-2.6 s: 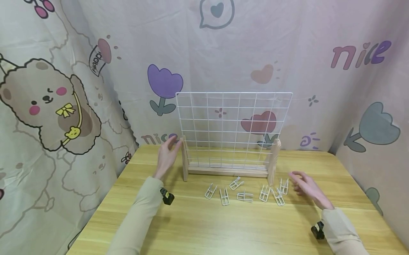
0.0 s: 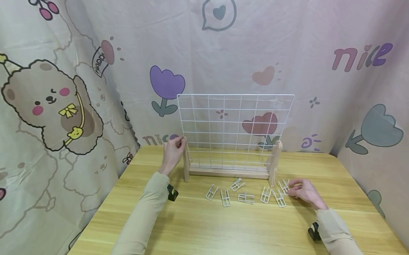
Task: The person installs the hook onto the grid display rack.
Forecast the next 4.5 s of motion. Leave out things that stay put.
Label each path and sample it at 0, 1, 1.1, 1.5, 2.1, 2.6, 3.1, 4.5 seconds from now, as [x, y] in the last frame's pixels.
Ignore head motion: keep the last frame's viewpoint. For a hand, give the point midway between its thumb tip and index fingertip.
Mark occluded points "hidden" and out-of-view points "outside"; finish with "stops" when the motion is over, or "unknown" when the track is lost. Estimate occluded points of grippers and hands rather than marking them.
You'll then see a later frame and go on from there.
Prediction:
white wire hook: [284, 188] [285, 188] [285, 188] [285, 185] [286, 169] [288, 157] [282, 145] [269, 117]
right hand: [287, 192] [288, 195] [289, 195] [287, 193] [287, 176] [289, 163] [282, 152] [269, 121]

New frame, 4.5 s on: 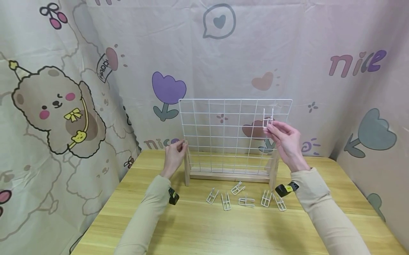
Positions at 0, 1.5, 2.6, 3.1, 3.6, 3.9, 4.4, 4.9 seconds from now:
right hand: [268, 124] [266, 128] [267, 139] [271, 158] [280, 182] [283, 191] [281, 199] [280, 200]

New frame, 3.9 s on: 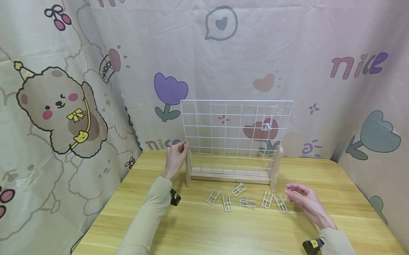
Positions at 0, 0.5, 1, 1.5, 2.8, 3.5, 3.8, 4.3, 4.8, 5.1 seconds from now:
right hand: [284, 192] [283, 201] [282, 201] [282, 205] stops

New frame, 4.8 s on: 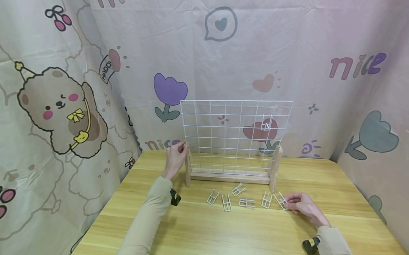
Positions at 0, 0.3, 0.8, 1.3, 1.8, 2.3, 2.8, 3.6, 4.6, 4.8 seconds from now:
white wire hook: [281, 201] [281, 201] [280, 200] [282, 194] [278, 188] [273, 184] [266, 177] [259, 162] [252, 138] [251, 134]
right hand: [282, 208] [282, 207] [281, 206] [281, 201] [278, 194] [272, 189] [265, 183] [258, 165] [251, 141] [250, 137]

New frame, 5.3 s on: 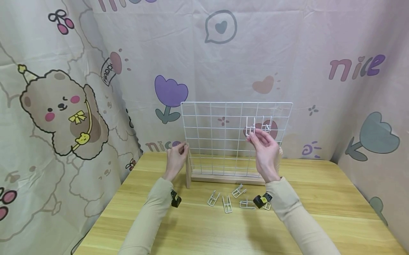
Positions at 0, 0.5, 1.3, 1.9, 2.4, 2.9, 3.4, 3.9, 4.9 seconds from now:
right hand: [249, 132] [249, 128] [247, 125] [248, 127] [249, 129] [247, 130] [248, 131] [247, 135] [251, 157]

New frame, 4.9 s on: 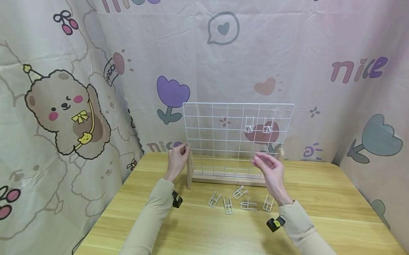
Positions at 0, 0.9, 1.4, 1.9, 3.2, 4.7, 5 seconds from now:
right hand: [252, 158] [261, 182] [268, 191] [266, 194] [268, 203] [270, 209] [270, 210]

